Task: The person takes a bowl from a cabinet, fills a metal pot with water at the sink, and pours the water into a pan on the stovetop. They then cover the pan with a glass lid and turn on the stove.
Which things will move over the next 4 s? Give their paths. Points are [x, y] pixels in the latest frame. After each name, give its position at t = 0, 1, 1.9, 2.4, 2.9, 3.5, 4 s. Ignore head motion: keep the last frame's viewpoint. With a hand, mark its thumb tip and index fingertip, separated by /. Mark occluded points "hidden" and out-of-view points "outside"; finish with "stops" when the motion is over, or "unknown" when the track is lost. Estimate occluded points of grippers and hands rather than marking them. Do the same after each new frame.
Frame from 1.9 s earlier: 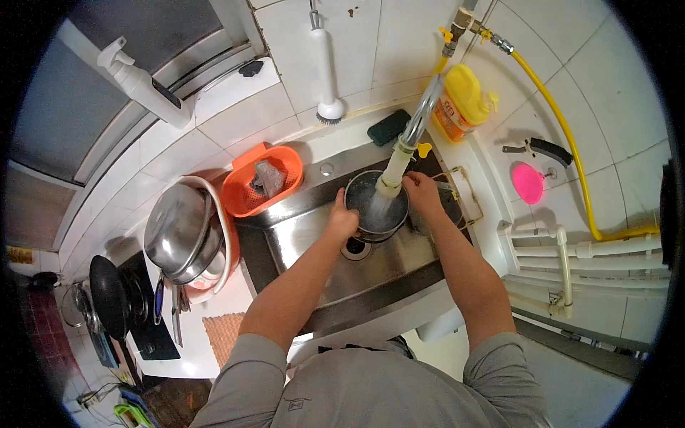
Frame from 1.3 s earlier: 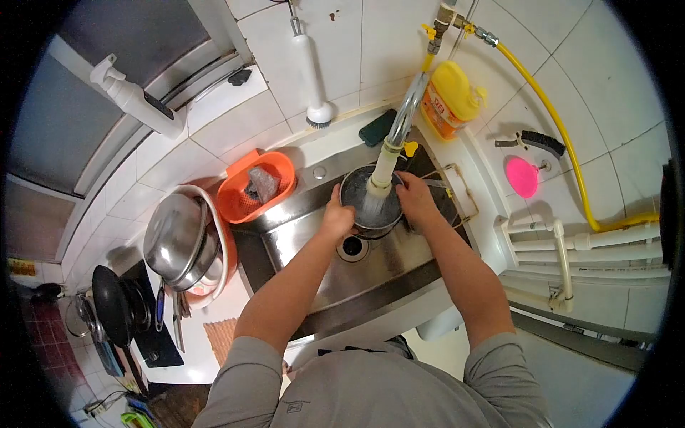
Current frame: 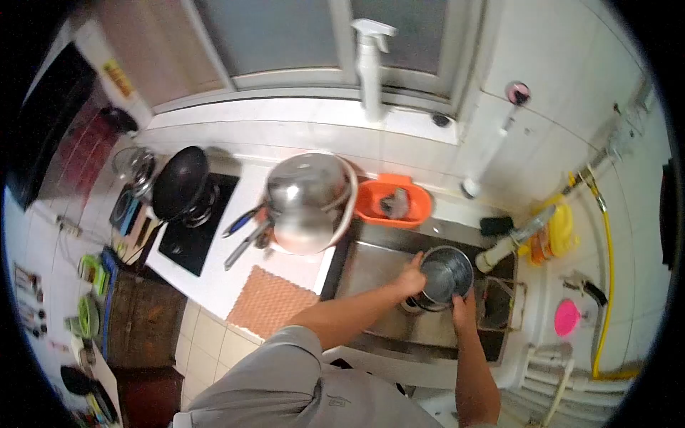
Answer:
metal pot with wire handle: [443, 277] [182, 246] [154, 182] [165, 182] [170, 183] stops
left hand: [421, 277]/[420, 252] [172, 250]/[170, 222] [146, 184]/[147, 181] [156, 184]/[160, 184] [161, 189]/[163, 187] [161, 186]/[165, 189] [164, 185]/[171, 188]
right hand: [454, 291]/[463, 279] [190, 248]/[196, 241] [158, 171]/[165, 168] [170, 166]/[177, 164] [176, 165]/[183, 165] stops

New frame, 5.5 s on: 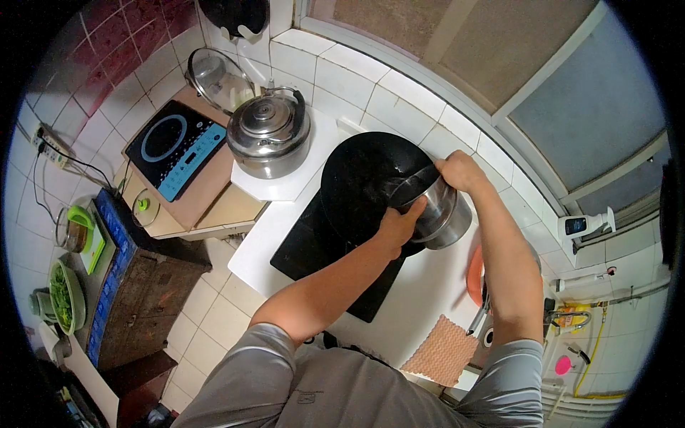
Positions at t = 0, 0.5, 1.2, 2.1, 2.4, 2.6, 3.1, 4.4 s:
metal pot with wire handle: [433, 207] [438, 203] [436, 199] [512, 200] [546, 295] [543, 345] [520, 366] [543, 331]
left hand: [425, 199]/[410, 208] [421, 191]/[419, 212] [408, 193]/[430, 203] [504, 192]/[482, 155] [538, 288]/[534, 260] [536, 342]/[536, 322] [519, 369]/[518, 357] [540, 324]/[540, 315]
right hand: [439, 164]/[450, 168] [432, 156]/[446, 159] [413, 153]/[425, 151] [534, 228]/[530, 213] [556, 314]/[558, 301] [549, 359]/[551, 349] [523, 376]/[522, 371] [551, 334]/[563, 330]

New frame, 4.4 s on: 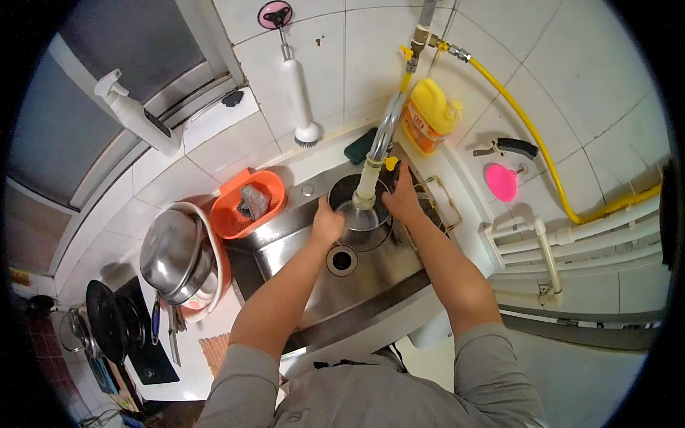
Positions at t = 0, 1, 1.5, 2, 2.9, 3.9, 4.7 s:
left hand: [338, 211]/[329, 196] [345, 206]/[341, 190] [342, 210]/[339, 195] [334, 215]/[331, 200] [330, 222]/[327, 207] [335, 215]/[337, 205] [335, 211]/[340, 205]
right hand: [387, 193]/[406, 159] [390, 163]/[391, 162] [383, 174]/[384, 171] [381, 185]/[386, 182] [379, 207]/[383, 209] [383, 200]/[389, 201] [380, 194]/[387, 200]

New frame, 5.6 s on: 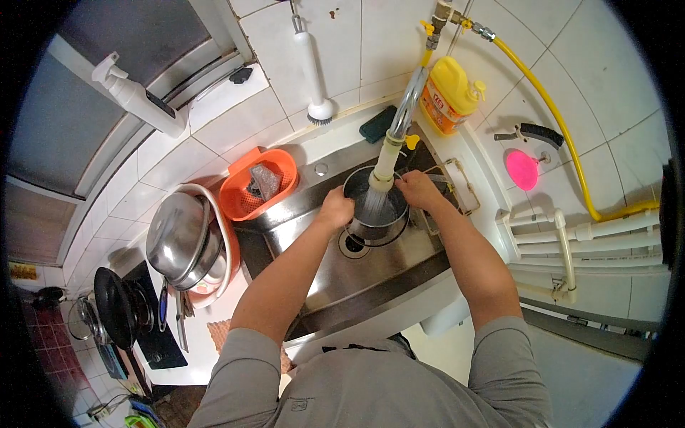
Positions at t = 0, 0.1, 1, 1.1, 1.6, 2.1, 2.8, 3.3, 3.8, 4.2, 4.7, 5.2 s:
metal pot with wire handle: [376, 201] [375, 201] [376, 200] [377, 201] [376, 200] [377, 199] [359, 223] [215, 330] [129, 371] [117, 351] [114, 335] [115, 333]
left hand: [348, 202]/[355, 195] [346, 201]/[353, 194] [350, 203]/[353, 195] [350, 203]/[353, 195] [350, 204]/[353, 195] [350, 202]/[353, 194] [332, 233]/[331, 220] [210, 363]/[182, 318] [136, 399]/[121, 369] [112, 368]/[113, 350] [105, 340]/[119, 329] [103, 340]/[121, 331]
right hand: [397, 181]/[404, 186] [396, 181]/[404, 186] [396, 174]/[404, 184] [398, 166]/[406, 178] [401, 156]/[408, 167] [413, 144]/[413, 156] [384, 220]/[386, 210] [232, 315]/[237, 296] [122, 354]/[126, 345] [104, 328]/[111, 325] [95, 314]/[101, 314] [96, 307]/[100, 307]

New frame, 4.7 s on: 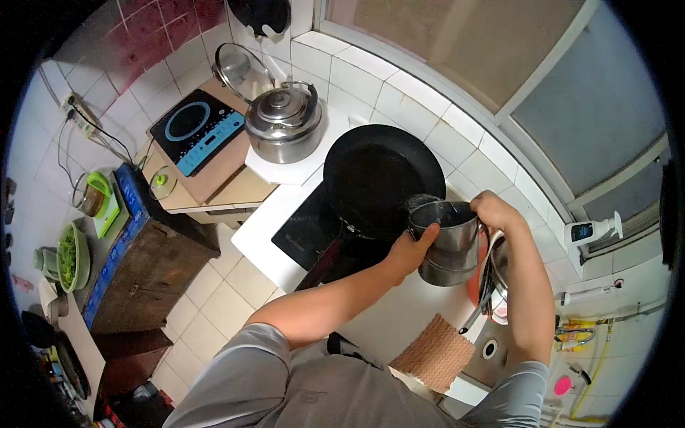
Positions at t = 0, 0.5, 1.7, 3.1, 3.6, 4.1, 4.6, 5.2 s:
metal pot with wire handle: [445, 241] [445, 240] [448, 243] [480, 247] [456, 267] [430, 289] [438, 291] [440, 292]
left hand: [434, 225]/[429, 233] [430, 219]/[425, 235] [428, 220]/[420, 237] [474, 241]/[474, 222] [443, 259]/[448, 244] [418, 280]/[426, 265] [431, 274]/[430, 264] [334, 240]/[332, 234]
right hand: [471, 206]/[477, 220] [471, 202]/[478, 213] [472, 207]/[477, 223] [511, 251]/[507, 254] [476, 276]/[491, 263] [443, 305]/[464, 293] [448, 313]/[459, 311] [334, 280]/[328, 275]

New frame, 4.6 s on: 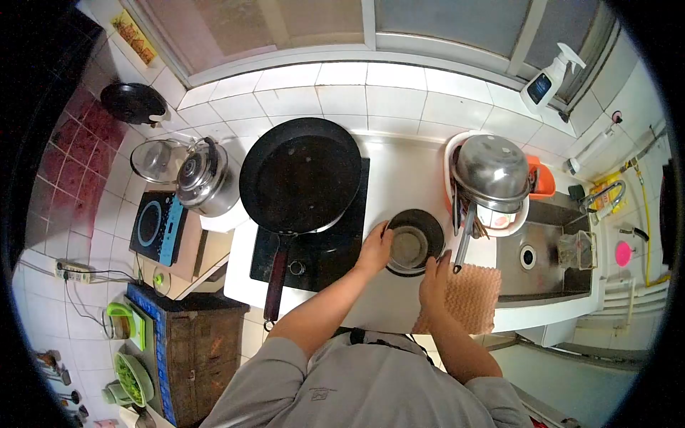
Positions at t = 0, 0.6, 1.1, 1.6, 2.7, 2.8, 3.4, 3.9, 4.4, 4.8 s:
left hand: [389, 232]/[386, 221] [265, 257]/[265, 252] [273, 262]/[275, 267] [261, 255]/[262, 261] [269, 255]/[274, 265] [267, 253]/[271, 261] [265, 196]/[265, 183] [209, 199]/[207, 193] [141, 185]/[145, 185] [163, 171]/[164, 165]
right hand: [429, 259]/[446, 250] [293, 287]/[292, 285] [253, 281]/[248, 288] [245, 272]/[242, 275] [256, 273]/[256, 279] [254, 278]/[255, 286] [281, 181]/[281, 174] [227, 192]/[231, 173] [139, 187]/[139, 174] [150, 182]/[151, 170]

